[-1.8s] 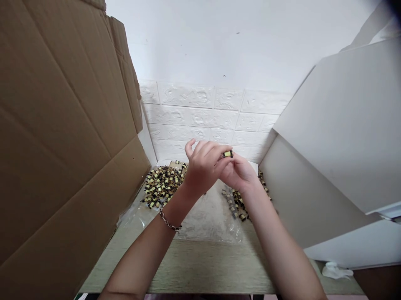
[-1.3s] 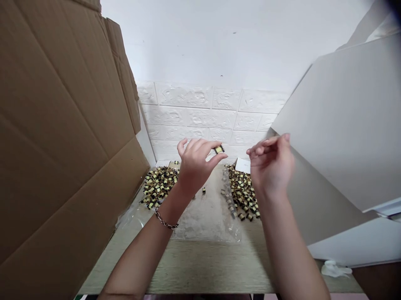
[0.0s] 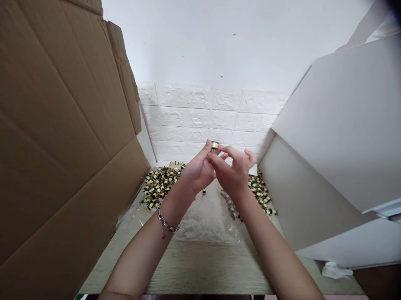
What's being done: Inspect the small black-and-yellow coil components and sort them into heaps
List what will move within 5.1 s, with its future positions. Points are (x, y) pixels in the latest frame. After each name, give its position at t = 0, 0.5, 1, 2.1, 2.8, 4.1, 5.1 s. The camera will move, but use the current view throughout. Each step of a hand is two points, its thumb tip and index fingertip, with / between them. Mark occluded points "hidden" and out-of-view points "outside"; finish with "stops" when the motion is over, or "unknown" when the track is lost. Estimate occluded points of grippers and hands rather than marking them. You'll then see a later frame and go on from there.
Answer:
small black-and-yellow coil component: (215, 146) (215, 147) hidden (220, 157) (221, 155) (220, 152) (221, 151)
left hand: (209, 140)/(224, 147) (211, 141)/(225, 148) (208, 141)/(221, 147) (229, 158)/(223, 152) (228, 158)/(223, 151) stops
right hand: (216, 158)/(210, 154) (215, 158)/(209, 158) (220, 154)/(214, 155) (230, 150)/(230, 154) (233, 149)/(232, 150) (228, 148)/(227, 152) (231, 148)/(228, 153)

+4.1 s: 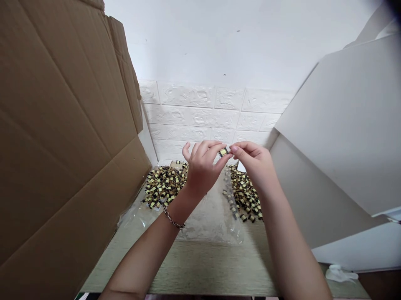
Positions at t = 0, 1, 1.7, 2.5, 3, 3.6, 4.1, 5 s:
left hand: (231, 154)/(226, 148) (232, 155)/(226, 149) (230, 153)/(226, 148) (228, 152)/(230, 149) (225, 149)/(228, 154) (222, 151)/(221, 144) (224, 156)/(223, 152) (228, 155)/(229, 160)

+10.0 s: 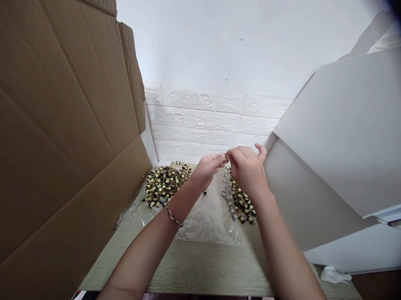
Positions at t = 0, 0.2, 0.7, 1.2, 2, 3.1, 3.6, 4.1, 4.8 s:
small black-and-yellow coil component: (226, 157) (224, 157) (220, 147) (226, 154) (226, 155) (226, 153) (229, 151) stops
left hand: (228, 155)/(229, 161) (225, 152)/(227, 157) (223, 149)/(222, 144) (229, 158)/(229, 150) (228, 158)/(228, 152) (229, 156)/(230, 151) (228, 151)/(233, 152) (231, 153)/(236, 153) (231, 153)/(237, 151)
right hand: (231, 156)/(228, 159) (229, 156)/(227, 159) (233, 153)/(230, 154) (243, 146)/(240, 149) (237, 151)/(233, 149) (237, 152)/(235, 153) (233, 155)/(230, 153) (233, 156)/(227, 155) (235, 155)/(230, 153)

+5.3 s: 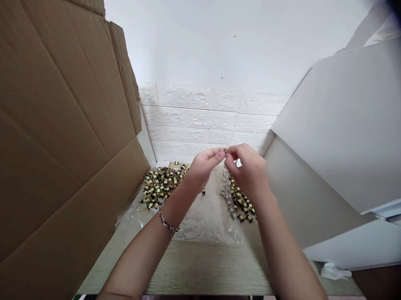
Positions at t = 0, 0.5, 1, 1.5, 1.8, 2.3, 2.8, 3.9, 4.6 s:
left hand: (228, 152)/(233, 151) (226, 152)/(233, 156) (222, 151)/(223, 152) (225, 155)/(225, 151) (226, 156)/(226, 152) (225, 156)/(224, 152) (223, 155)/(221, 150) (221, 157)/(221, 149) (219, 157)/(222, 152)
right hand: (229, 154)/(226, 157) (231, 154)/(226, 157) (225, 164)/(223, 168) (230, 151)/(229, 155) (231, 153)/(230, 156) (229, 153)/(228, 158) (230, 155)/(227, 158) (228, 157)/(225, 159) (226, 159)/(226, 166)

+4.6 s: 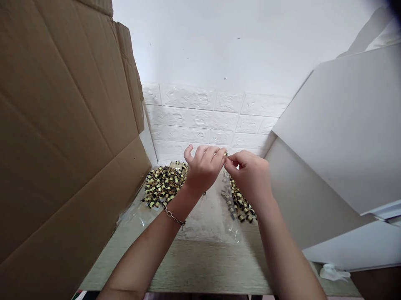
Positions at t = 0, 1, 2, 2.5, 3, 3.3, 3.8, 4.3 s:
left hand: (222, 157)/(224, 152) (225, 154)/(226, 150) (227, 149)/(233, 153) (227, 150)/(233, 157) (229, 152)/(234, 158) (229, 153)/(234, 160) (231, 155)/(231, 157) (224, 156)/(225, 152)
right hand: (229, 159)/(228, 166) (233, 163)/(230, 169) (241, 155)/(237, 152) (236, 157)/(229, 155) (235, 158)/(229, 156) (236, 159)/(228, 157) (234, 159)/(228, 157) (228, 157)/(227, 149)

